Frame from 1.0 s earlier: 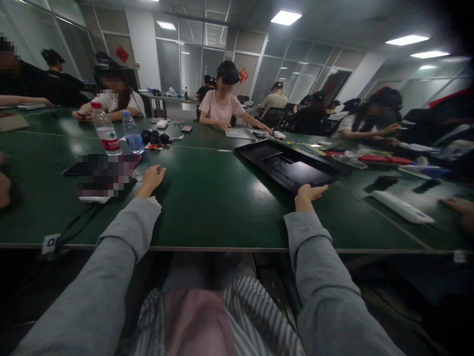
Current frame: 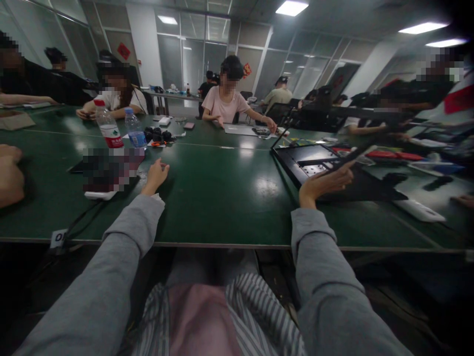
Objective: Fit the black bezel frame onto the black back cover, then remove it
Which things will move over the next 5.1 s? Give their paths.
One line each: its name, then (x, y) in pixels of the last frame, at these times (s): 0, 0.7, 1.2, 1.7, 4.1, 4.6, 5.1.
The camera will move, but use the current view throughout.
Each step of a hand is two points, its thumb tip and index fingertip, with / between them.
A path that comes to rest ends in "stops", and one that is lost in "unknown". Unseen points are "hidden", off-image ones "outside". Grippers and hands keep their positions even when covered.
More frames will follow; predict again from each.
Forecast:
black bezel frame: (288, 163) (228, 153) (222, 169) (222, 171) (224, 131) (234, 137) (226, 157)
black back cover: (328, 173) (328, 173) (328, 173) (328, 173) (308, 164) (234, 161) (226, 162)
left hand: (168, 166)/(162, 158) (173, 162)/(170, 156) (172, 171)/(174, 168) (175, 171)/(172, 166) (189, 163)/(182, 165) (190, 166)/(183, 164) (191, 174)/(184, 171)

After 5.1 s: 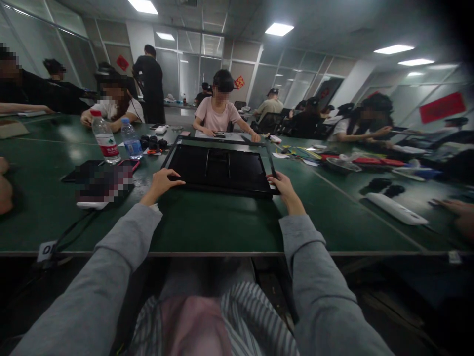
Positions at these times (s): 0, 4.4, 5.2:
left hand: (186, 182)/(179, 179) (168, 170)/(160, 162) (164, 175)/(165, 175)

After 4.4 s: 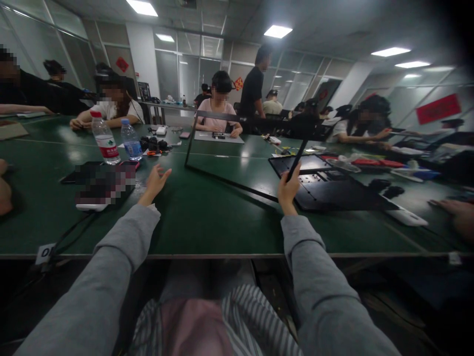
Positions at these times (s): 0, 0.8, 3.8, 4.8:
black bezel frame: hidden (214, 172) (224, 149) (218, 171)
black back cover: (323, 183) (323, 183) (249, 170) (218, 171)
left hand: (169, 171)/(161, 163) (165, 176)/(166, 176) (185, 177)/(179, 174) (185, 185)/(181, 183)

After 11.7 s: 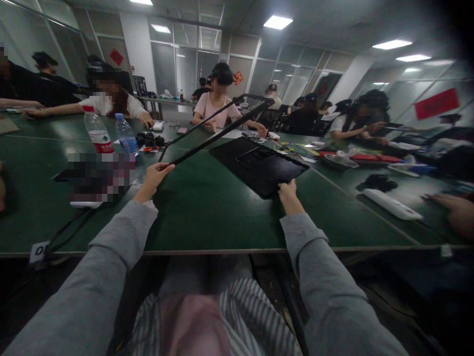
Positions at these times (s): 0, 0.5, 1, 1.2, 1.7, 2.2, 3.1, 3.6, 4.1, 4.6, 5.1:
black bezel frame: hidden (218, 158) (224, 162) (223, 166) (220, 168) (217, 168) (217, 170) (216, 171) (229, 169) (290, 168) hidden
black back cover: (258, 165) (223, 167) (223, 167) (223, 167) (220, 169) (217, 169) (217, 171) (216, 171) (229, 169) (290, 169) (301, 172)
right hand: (273, 177)/(282, 166) (284, 161)/(275, 166) (271, 178)/(272, 170) (270, 181)/(272, 173) (269, 184)/(270, 175) unknown

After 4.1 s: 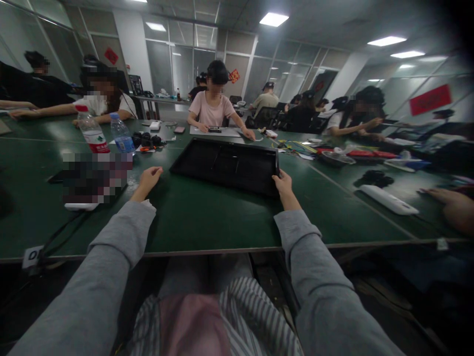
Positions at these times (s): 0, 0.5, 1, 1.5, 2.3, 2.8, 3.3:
black bezel frame: (227, 167) (288, 166) hidden hidden (220, 155) (211, 169) (212, 173)
black back cover: (227, 167) (288, 167) (299, 169) (311, 172) stops
right hand: (271, 174)/(273, 167) (303, 182)/(315, 172) unknown

